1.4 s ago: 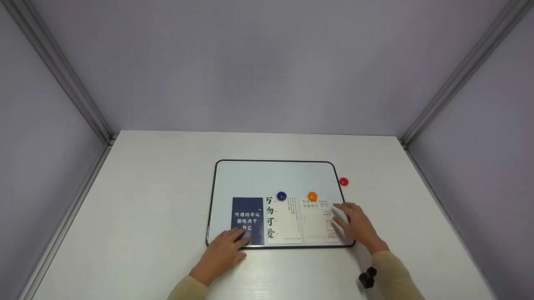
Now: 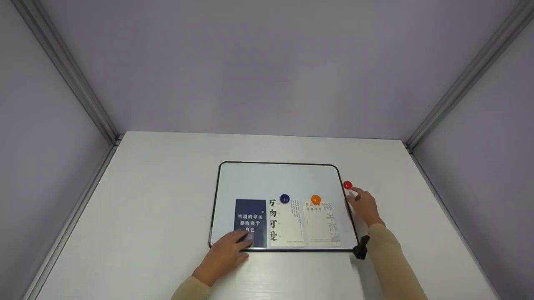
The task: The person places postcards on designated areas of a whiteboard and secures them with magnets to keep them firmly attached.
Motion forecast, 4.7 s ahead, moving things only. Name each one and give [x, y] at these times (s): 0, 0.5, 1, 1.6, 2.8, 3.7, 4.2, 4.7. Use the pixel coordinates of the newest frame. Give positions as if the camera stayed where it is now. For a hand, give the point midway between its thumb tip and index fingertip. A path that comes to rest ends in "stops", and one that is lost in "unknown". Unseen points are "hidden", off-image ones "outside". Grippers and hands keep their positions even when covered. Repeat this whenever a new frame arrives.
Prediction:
red round magnet: [347, 185] [347, 185] [348, 188] [350, 189] [350, 192] [340, 189] [332, 190] [320, 192]
right hand: [349, 190] [349, 187] [350, 188] [350, 188] [350, 190] [339, 189] [331, 190] [319, 192]

